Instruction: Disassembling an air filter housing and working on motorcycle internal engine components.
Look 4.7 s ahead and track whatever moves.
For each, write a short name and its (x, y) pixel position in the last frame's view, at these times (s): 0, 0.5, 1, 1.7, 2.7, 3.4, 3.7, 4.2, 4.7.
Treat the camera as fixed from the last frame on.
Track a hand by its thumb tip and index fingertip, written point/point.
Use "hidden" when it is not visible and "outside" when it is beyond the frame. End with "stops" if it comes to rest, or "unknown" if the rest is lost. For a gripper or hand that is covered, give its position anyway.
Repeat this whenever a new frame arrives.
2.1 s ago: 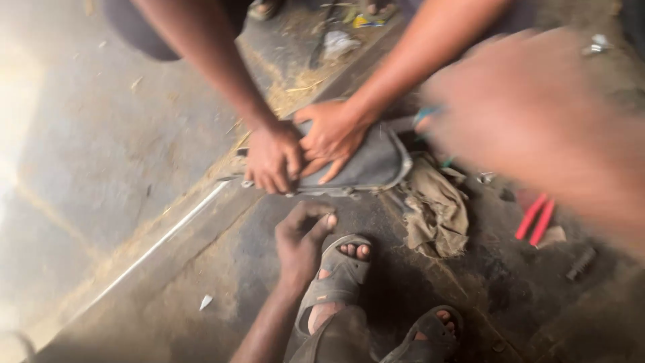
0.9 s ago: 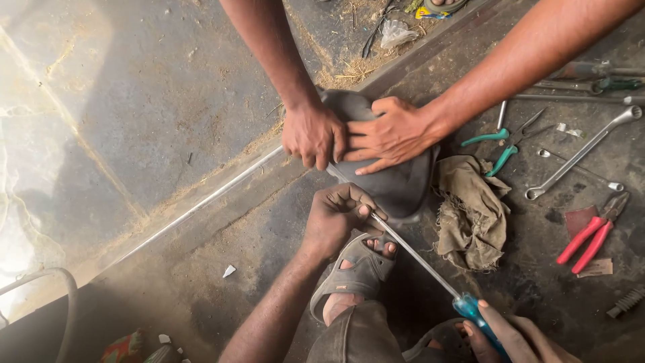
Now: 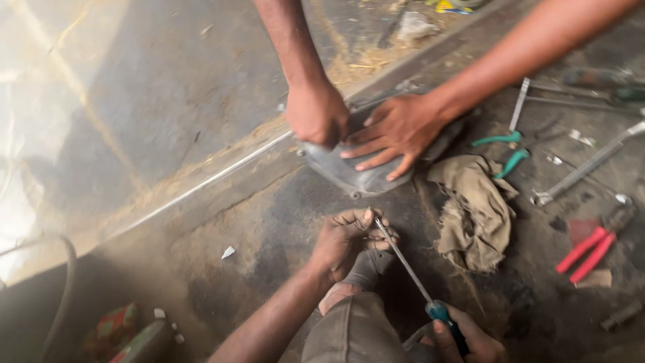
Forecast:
blue-handled screwdriver: (425, 296) (404, 264) (359, 212) (351, 239) (366, 234) (347, 240) (368, 235) (374, 235) (360, 220)
small metal screw: (376, 218) (357, 197) (332, 192) hidden hidden hidden hidden hidden hidden
left hand: (369, 212)/(381, 215) (354, 199)/(365, 207) (338, 199)/(339, 199) (356, 210)/(347, 199) (362, 222)/(351, 205) (356, 212)/(364, 206) (356, 210)/(356, 195) (355, 205)/(352, 192) (361, 197)/(342, 189)
right hand: (438, 315)/(437, 308) (418, 299)/(421, 261) (381, 235)/(385, 226) (362, 264)/(383, 246) (379, 258)/(405, 248) (358, 288)/(370, 243) (373, 270)/(413, 259) (379, 269)/(397, 240) (382, 252)/(382, 231)

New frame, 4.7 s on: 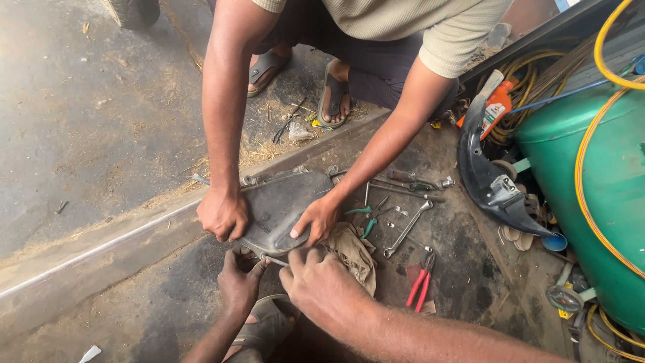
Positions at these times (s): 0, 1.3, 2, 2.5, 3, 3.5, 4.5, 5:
blue-handled screwdriver: (285, 264) (295, 267) (284, 267) (294, 265) (301, 269) (295, 267) (345, 314) (397, 285)
left hand: (267, 261)/(249, 255) (264, 262)/(261, 252) (265, 260)/(262, 250) (267, 258)/(264, 263) (268, 258)/(264, 262) (267, 261)/(260, 265) (262, 302)/(261, 293) (262, 323)/(262, 313)
right hand: (304, 288)/(303, 270) (305, 283)/(319, 271) (308, 291)/(301, 269) (325, 295)/(319, 264) (335, 288)/(327, 263) (319, 279)/(321, 269) (353, 327)/(370, 317) (345, 306)/(368, 261)

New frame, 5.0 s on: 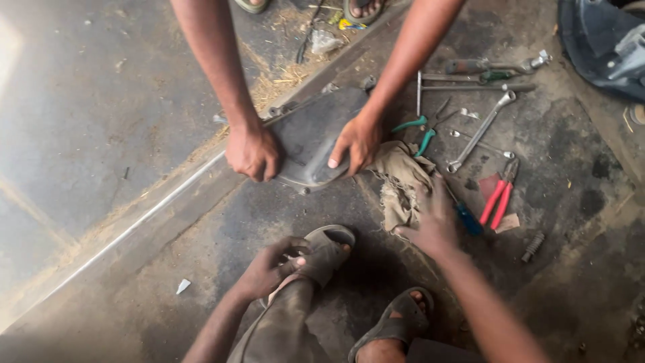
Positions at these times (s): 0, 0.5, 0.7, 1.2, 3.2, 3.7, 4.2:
beige cloth rag: (403, 185) (407, 196) (470, 239) (403, 195) hidden hidden (427, 319)
left hand: (303, 257)/(306, 246) (412, 182)/(410, 174) (483, 237)/(494, 215) (404, 204)/(411, 200) (193, 352)/(200, 333) outside (304, 215)/(288, 203)
right hand: (398, 230)/(420, 181) (428, 229)/(405, 228) (441, 229)/(449, 220) (442, 240)/(448, 220) unknown

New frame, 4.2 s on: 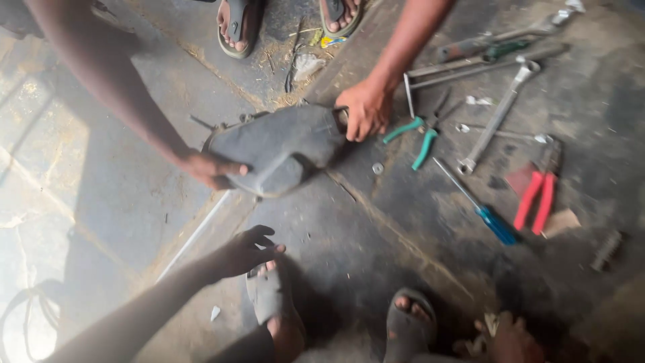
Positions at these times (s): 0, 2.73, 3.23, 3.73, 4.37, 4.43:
beige cloth rag: (482, 338) hidden hidden hidden outside outside
dusty black air filter housing: (277, 149) hidden hidden hidden outside outside

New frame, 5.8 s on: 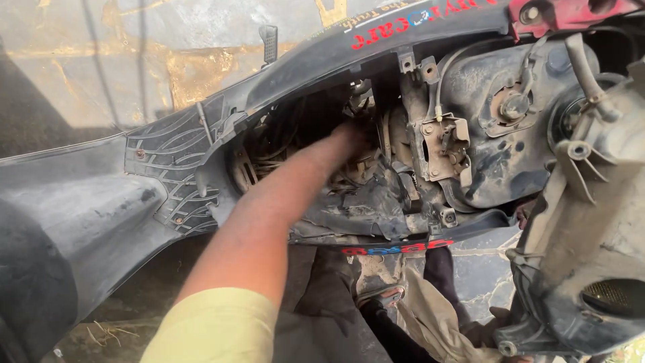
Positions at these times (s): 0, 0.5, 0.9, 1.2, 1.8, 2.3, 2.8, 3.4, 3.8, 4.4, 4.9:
beige cloth rag: hidden hidden (413, 296) (410, 297) (411, 289) (409, 295) (270, 290) (194, 203) stops
dusty black air filter housing: hidden hidden (550, 192) (546, 188) (529, 185) (557, 177) (566, 164) (566, 164) (566, 164) (594, 149) (588, 159)
dusty rubber intake duct with flap: (349, 152) (357, 148) (355, 147) (350, 149) (356, 130) (329, 137) (94, 202) (395, 299) (501, 340) (517, 290) (520, 283)
left hand: (356, 153)/(365, 145) (353, 126)/(358, 118) (333, 144)/(345, 132) (326, 144)/(343, 126) (335, 136)/(349, 100) (321, 160)/(310, 138) (103, 226)/(81, 165) (382, 347)/(402, 319) outside/(452, 347) (605, 253)/outside (555, 252)/outside

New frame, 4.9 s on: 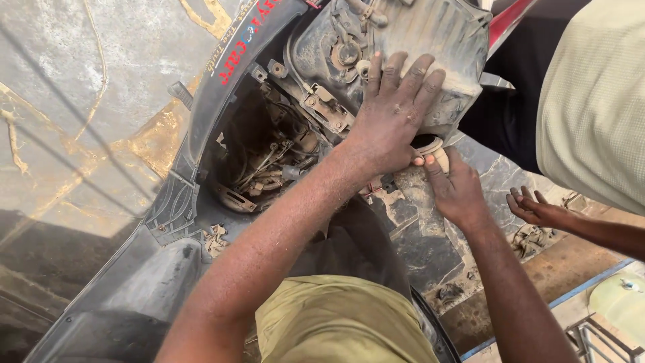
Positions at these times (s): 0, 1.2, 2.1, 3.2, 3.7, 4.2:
dusty black air filter housing: (428, 61) (423, 103) (375, 92) (404, 92) (441, 78) (445, 90)
dusty rubber intake duct with flap: (421, 179) (419, 190) (407, 191) (407, 173) (426, 182) (440, 173)
left hand: (420, 152)/(436, 70) (423, 133)/(446, 65) (445, 135)/(509, 114) (407, 112)/(415, 47) (440, 104)/(412, 45) (462, 84)/(453, 58)
right hand: (428, 154)/(432, 163) (416, 147)/(410, 161) (419, 149)/(409, 150) (435, 133)/(404, 146) (427, 158)/(408, 160) (421, 188)/(436, 167)

